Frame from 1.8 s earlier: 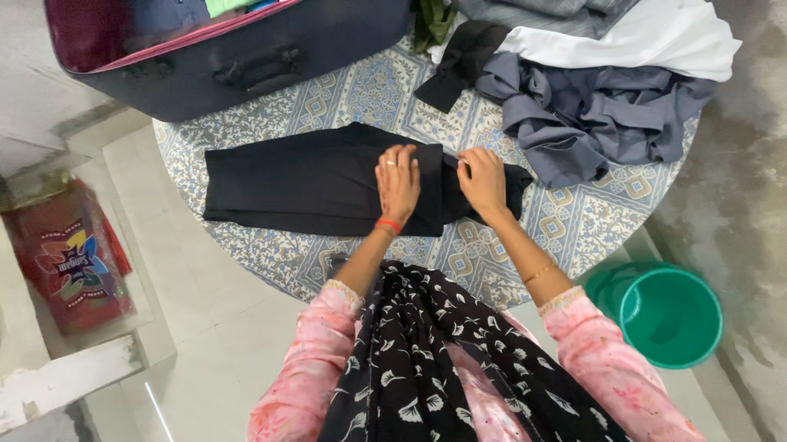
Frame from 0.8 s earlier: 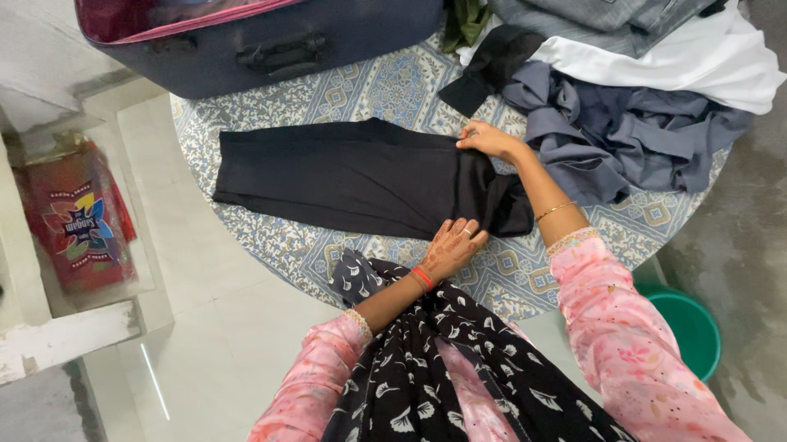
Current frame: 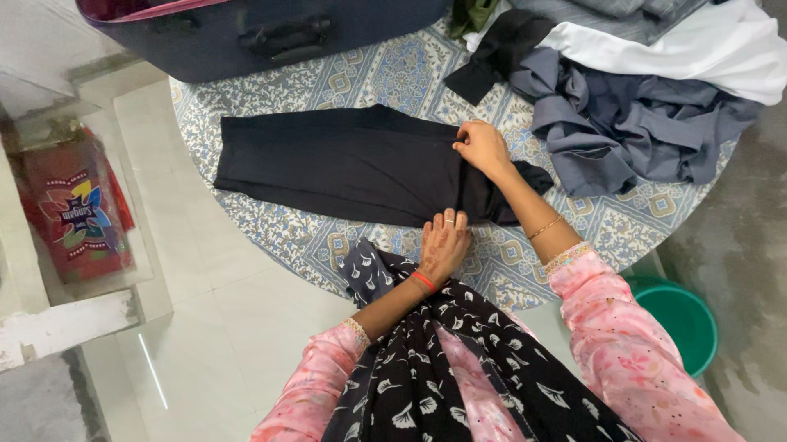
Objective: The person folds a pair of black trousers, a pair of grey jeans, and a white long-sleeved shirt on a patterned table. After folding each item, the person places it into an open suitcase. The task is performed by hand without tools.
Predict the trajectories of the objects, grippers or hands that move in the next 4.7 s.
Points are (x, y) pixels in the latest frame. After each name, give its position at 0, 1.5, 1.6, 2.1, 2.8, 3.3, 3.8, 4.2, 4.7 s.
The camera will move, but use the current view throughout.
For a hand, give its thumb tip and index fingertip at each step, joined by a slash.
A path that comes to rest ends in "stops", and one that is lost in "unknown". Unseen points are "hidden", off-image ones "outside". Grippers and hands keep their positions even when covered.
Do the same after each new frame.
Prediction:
black trousers: (371, 167) (368, 172) (369, 170) (388, 166) (389, 166) (395, 165) (359, 166) (347, 170) (332, 173)
left hand: (465, 233)/(462, 216) (423, 177)/(412, 154) (433, 181)/(422, 152) (494, 212)/(495, 181) (498, 225)/(482, 194) (498, 226)/(470, 209) (485, 220)/(474, 192) (446, 220)/(443, 200) (290, 191)/(292, 175)
right hand: (455, 148)/(463, 139) (438, 164)/(438, 139) (445, 163)/(449, 137) (538, 208)/(540, 179) (560, 138)/(569, 132) (544, 144)/(609, 126) (428, 192)/(409, 168) (457, 196)/(454, 177) (386, 203)/(372, 194)

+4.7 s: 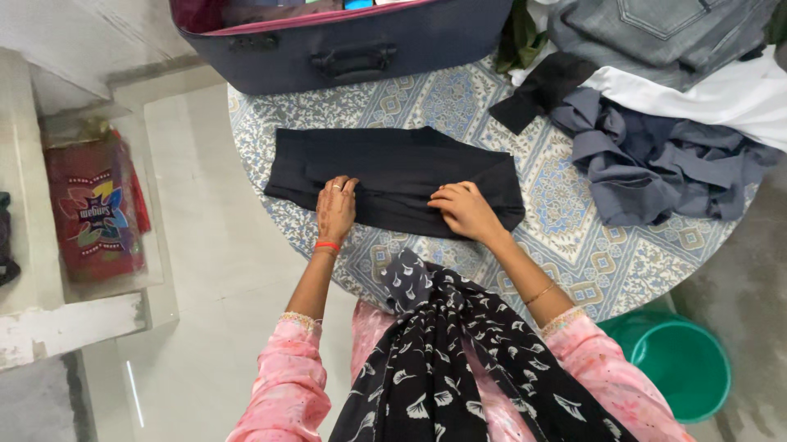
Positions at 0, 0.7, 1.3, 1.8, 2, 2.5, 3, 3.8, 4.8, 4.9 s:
black trousers: (396, 180) (415, 173) (410, 181) (413, 178) (413, 175) (417, 178) (418, 174) (424, 174) (414, 177) (413, 176)
left hand: (352, 195)/(356, 179) (351, 158)/(349, 153) (340, 161)/(339, 164) (330, 163)/(330, 152) (328, 154)/(329, 141) (312, 126)/(311, 111) (325, 168)/(299, 134) (294, 159)/(286, 134) (326, 151)/(323, 140) (324, 148)/(322, 140)
right hand: (447, 212)/(434, 203) (471, 173)/(473, 174) (465, 171)/(466, 171) (463, 199)/(463, 189) (467, 212)/(470, 192) (522, 217)/(521, 206) (517, 219)/(517, 209) (544, 223)/(542, 218) (483, 166)/(483, 161) (485, 168)/(484, 163)

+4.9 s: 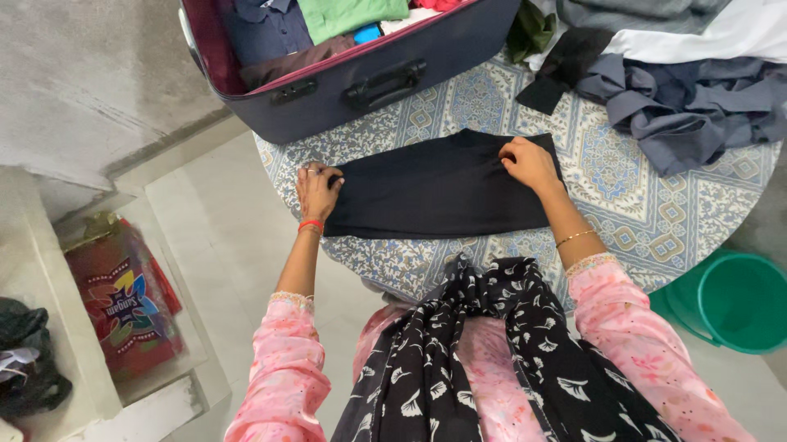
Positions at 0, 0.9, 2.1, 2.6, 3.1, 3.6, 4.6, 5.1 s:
black trousers: (435, 187) (448, 187) (429, 198) (411, 186) (390, 191) (383, 194) (380, 192) (390, 163)
left hand: (342, 182)/(339, 175) (403, 199)/(400, 173) (425, 171)/(427, 165) (366, 161)/(362, 156) (330, 162)/(318, 149) (360, 196)/(320, 177) (341, 204)/(337, 178) (334, 185)/(329, 147)
right hand: (504, 161)/(502, 156) (473, 189)/(480, 161) (460, 179)/(467, 165) (366, 212)/(367, 189) (333, 224)/(331, 203) (413, 195)/(441, 167) (422, 195)/(411, 160) (447, 159)/(426, 112)

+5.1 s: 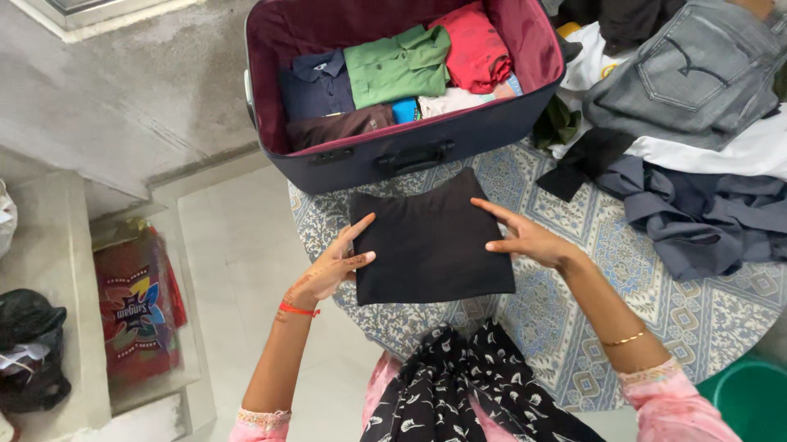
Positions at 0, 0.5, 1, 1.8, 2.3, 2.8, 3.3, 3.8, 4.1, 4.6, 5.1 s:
black trousers: (430, 243) (446, 64) (452, 91) (455, 79) (466, 73) stops
grey jeans: (689, 74) (689, 74) (689, 74) (689, 74) (689, 74) (689, 74) (674, 64) (687, 75) (682, 109) (611, 152) (542, 197)
left hand: (375, 257)/(375, 218) (382, 82)/(377, 40) (411, 118)/(404, 76) (411, 108)/(401, 88) (503, 92)/(486, 55) (598, 100)/(586, 62) (631, 91)/(614, 48) (645, 99)/(624, 77) (611, 151)/(606, 147) (515, 224)/(518, 222) (398, 280)/(401, 275)
right hand: (486, 250)/(471, 201) (513, 63)/(496, 7) (498, 91)/(477, 57) (489, 66)/(489, 50) (532, 85)/(537, 58) (646, 95)/(656, 66) (709, 63)/(774, 28) (753, 73)/(767, 56) (702, 143)/(721, 112) (530, 264)/(529, 227) (434, 308)/(425, 281)

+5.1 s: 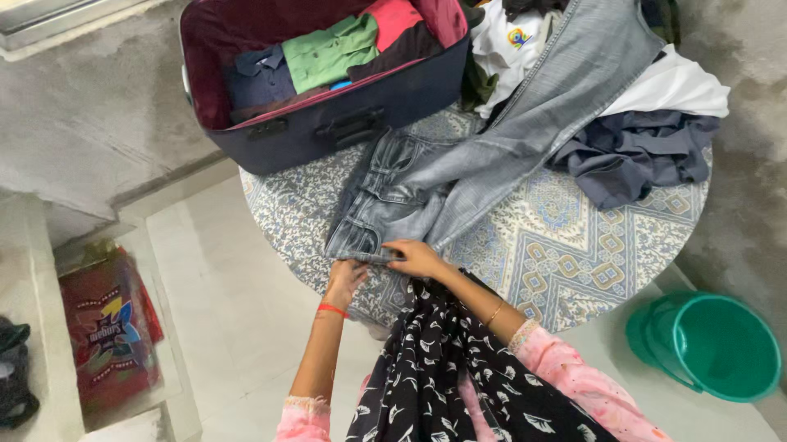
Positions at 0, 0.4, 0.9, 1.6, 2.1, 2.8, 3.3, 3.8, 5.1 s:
grey jeans: (482, 160) (490, 167) (481, 173) (478, 166) (480, 150) (501, 162) (503, 158) (488, 167) (430, 161)
left hand: (358, 252)/(362, 249) (402, 435)/(455, 409) outside outside/(573, 431) (526, 275)/(522, 262) (393, 264)/(389, 252) (358, 224)/(348, 213) (346, 225)/(308, 206) (262, 221)/(289, 226)
right hand: (390, 268)/(380, 245) (393, 269)/(388, 253) (388, 272)/(386, 257) (387, 275)/(381, 261) (432, 252)/(420, 233) (494, 224)/(494, 222) (458, 190)/(459, 190) (403, 154)/(405, 135) (311, 212)/(309, 208)

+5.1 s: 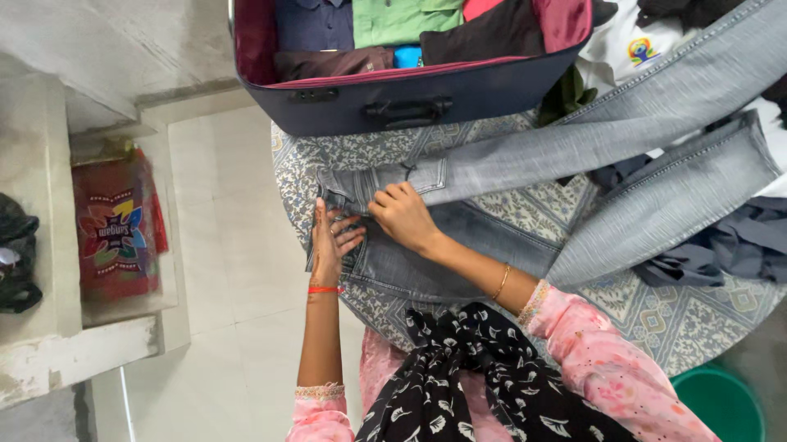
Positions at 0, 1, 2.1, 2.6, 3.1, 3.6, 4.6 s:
grey jeans: (516, 184) (535, 218) (514, 272) (501, 263) (502, 264) (499, 259) (535, 190)
left hand: (317, 205)/(340, 211) (324, 228)/(310, 214) (311, 250)/(296, 240) (397, 214)/(390, 192) (464, 227)/(450, 195) (385, 200)/(369, 176) (328, 167)/(320, 140)
right hand: (377, 215)/(376, 210) (584, 184)/(582, 184) (557, 329)/(567, 339) (515, 231)/(513, 221) (510, 225)/(514, 222) (507, 232)/(529, 232) (623, 178)/(620, 167)

